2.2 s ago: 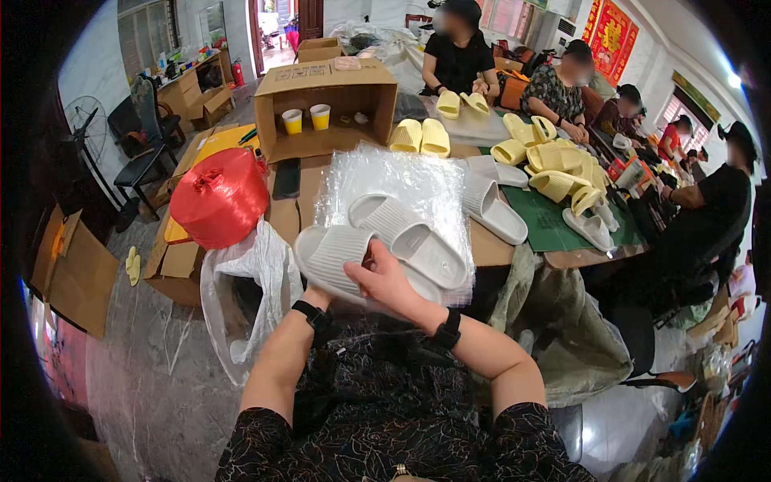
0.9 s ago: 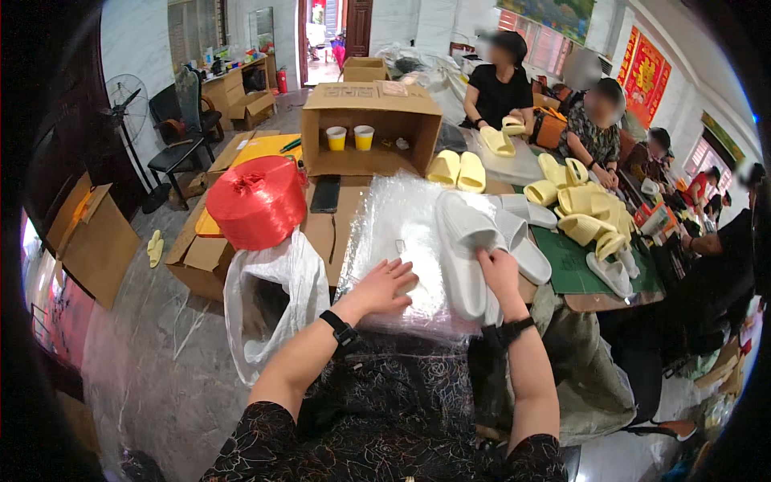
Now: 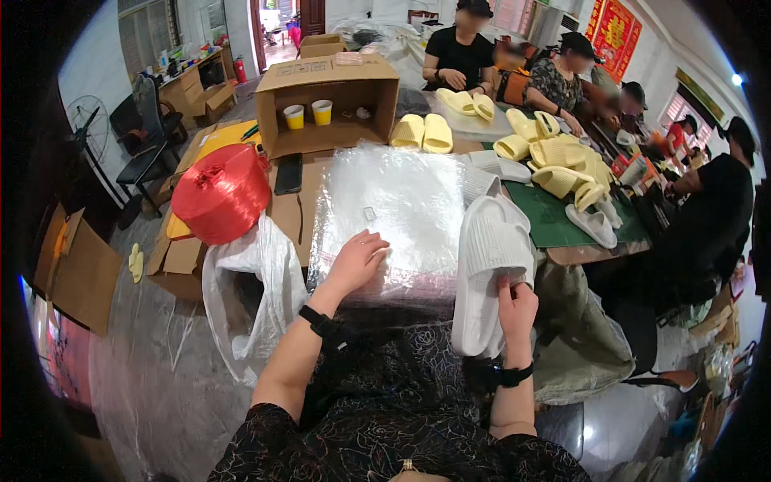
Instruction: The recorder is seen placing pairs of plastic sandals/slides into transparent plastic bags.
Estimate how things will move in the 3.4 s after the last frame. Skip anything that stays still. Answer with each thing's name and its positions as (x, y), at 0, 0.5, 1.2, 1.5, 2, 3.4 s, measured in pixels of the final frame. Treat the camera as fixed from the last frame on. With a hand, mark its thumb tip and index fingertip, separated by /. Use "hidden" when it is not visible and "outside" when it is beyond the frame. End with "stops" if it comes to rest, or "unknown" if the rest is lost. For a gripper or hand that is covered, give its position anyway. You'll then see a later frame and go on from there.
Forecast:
pair of light gray slides: (492, 268) (469, 281) (424, 293) (395, 238) (378, 213) (390, 217)
left hand: (384, 253)/(385, 246) (393, 266)/(393, 247) (396, 258)/(407, 245) (390, 262)/(408, 250) (350, 237)/(367, 234) (391, 209)/(378, 207)
right hand: (502, 277)/(507, 292) (481, 293)/(491, 302) (426, 296)/(441, 301) (394, 238)/(404, 241) (373, 214)/(382, 220) (435, 242)/(437, 230)

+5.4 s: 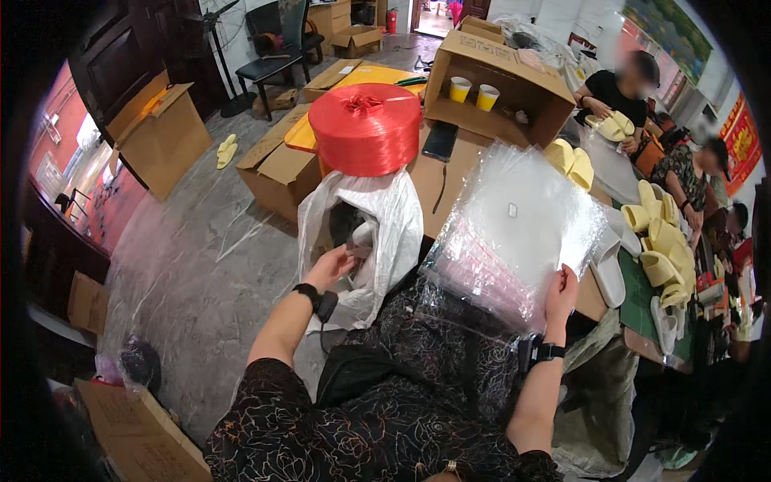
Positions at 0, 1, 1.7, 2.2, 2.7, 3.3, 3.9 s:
pair of light gray slides: (360, 245) hidden (341, 258) stops
pair of light gray slides: (612, 251) (612, 251) (612, 251) (612, 251) (610, 248) (640, 228) (534, 236)
clear plastic bag: (360, 245) hidden (341, 258) stops
white woven sack: (359, 247) (341, 241) (344, 255) (345, 244) stops
left hand: (343, 251)/(350, 248) (292, 163)/(284, 184) (354, 309)/(350, 285) (472, 271)/(484, 243) (488, 260)/(495, 250) (505, 281)/(504, 256) (483, 273)/(490, 247)
right hand: (560, 275)/(564, 265) (554, 271)/(557, 262) (557, 273)/(560, 264) (553, 270)/(556, 259) (586, 258)/(592, 255) (644, 224)/(645, 233) (497, 249)/(508, 248)

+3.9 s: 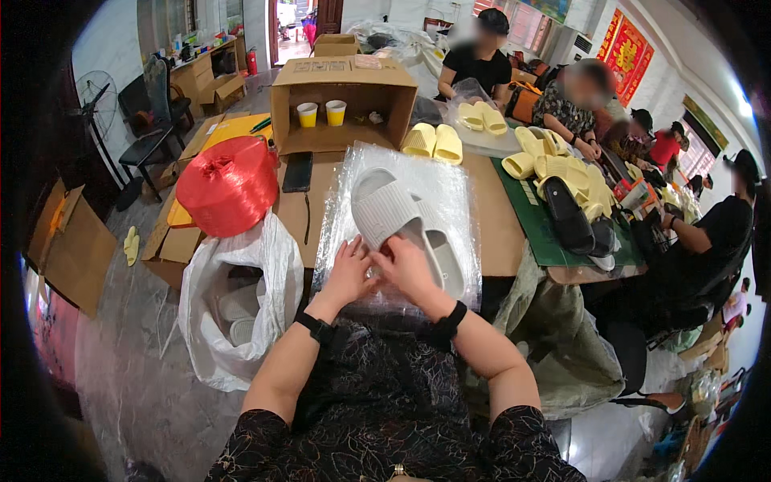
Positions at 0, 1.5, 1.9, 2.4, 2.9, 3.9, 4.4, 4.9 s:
pair of light gray slides: (404, 229) (473, 216) (522, 267) (447, 300) (436, 299) (401, 230) (404, 223) (276, 261)
clear plastic bag: (398, 231) (398, 231) (399, 232) (396, 225) (403, 229) (398, 237) (398, 231) (287, 254)
left hand: (379, 279)/(377, 253) (379, 282)/(382, 251) (391, 264)/(388, 252) (395, 247)/(397, 248) (414, 265)/(420, 257) (395, 217)/(382, 217) (404, 213)/(396, 210) (274, 217)/(278, 213)
right hand: (375, 254)/(387, 249) (479, 217)/(487, 224) (527, 271)/(525, 263) (468, 308)/(474, 291) (434, 295)/(445, 290) (463, 248)/(458, 243) (445, 247)/(446, 232) (449, 246)/(451, 234)

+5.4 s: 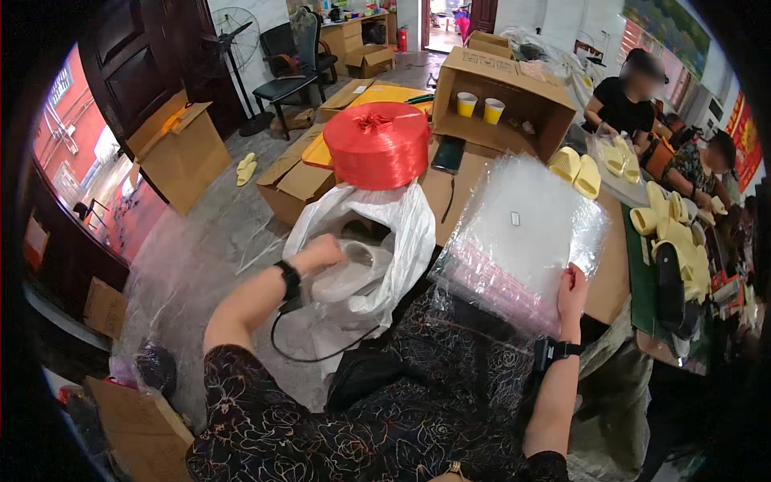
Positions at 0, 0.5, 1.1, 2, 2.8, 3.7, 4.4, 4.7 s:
pair of light gray slides: (349, 270) (357, 253) (358, 259) stops
pair of black slides: (675, 293) (675, 293) (675, 293) (675, 293) (665, 300) (596, 243) stops
clear plastic bag: (347, 277) (357, 253) stops
white woven sack: (359, 259) (359, 259) (372, 261) (371, 236) stops
small white slide: hidden hidden hidden (690, 348) (690, 348) (690, 348) (690, 348) (685, 317)
left hand: (343, 255)/(336, 256) (380, 276)/(372, 275) (369, 320)/(370, 315) (498, 265)/(513, 245) (502, 280)/(510, 268) (503, 276)/(511, 264) (503, 280)/(512, 268) (495, 280)/(504, 268)
right hand: (568, 275)/(571, 264) (563, 273)/(565, 263) (568, 277)/(570, 268) (562, 274)/(564, 266) (657, 287)/(656, 286) (624, 288)/(626, 285) (651, 338)/(651, 340) (694, 338)/(689, 340)

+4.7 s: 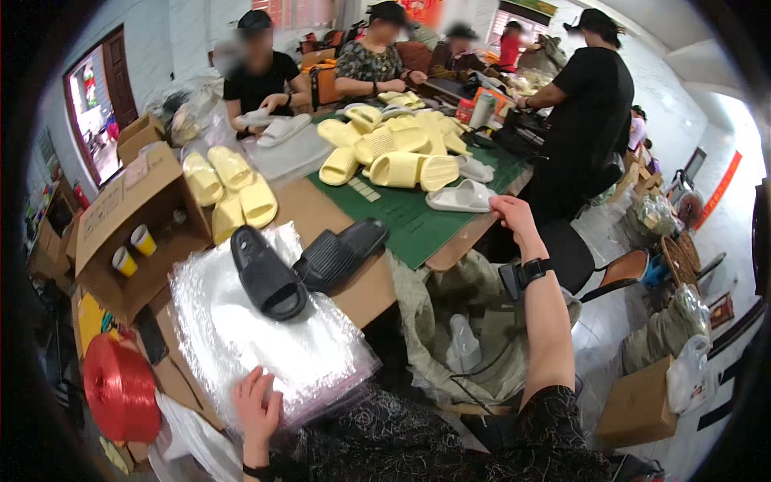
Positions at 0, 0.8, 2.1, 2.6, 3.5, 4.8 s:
pair of black slides: (304, 264) (304, 264) (304, 264) (297, 265) (301, 268) (271, 307)
right hand: (491, 199)/(488, 203) (484, 196)/(480, 201) (444, 219)/(443, 216) (308, 246)/(305, 236) (307, 277)/(283, 249) (274, 310)/(270, 290)

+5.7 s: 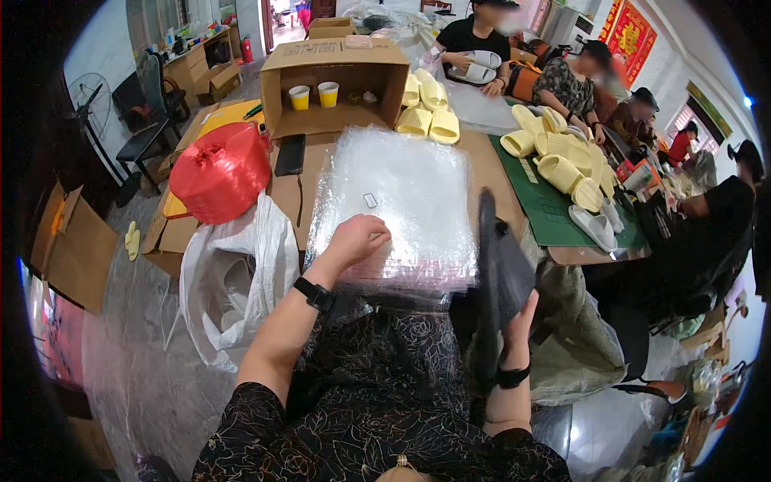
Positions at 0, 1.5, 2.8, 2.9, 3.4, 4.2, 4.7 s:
pair of black slides: (500, 283) (433, 301) (398, 248) (405, 235) (400, 195) (390, 199) (393, 202)
left hand: (385, 237)/(384, 236) (376, 248)/(380, 237) (392, 248)/(409, 235) (390, 248)/(407, 235) (382, 257)/(402, 246) (319, 223)/(322, 205) (334, 217)/(316, 212)
right hand: (496, 286)/(498, 278) (450, 314)/(471, 315) (403, 249)/(417, 254) (409, 235)/(420, 241) (399, 186)/(410, 197) (387, 224)/(394, 206) (468, 251)/(455, 258)

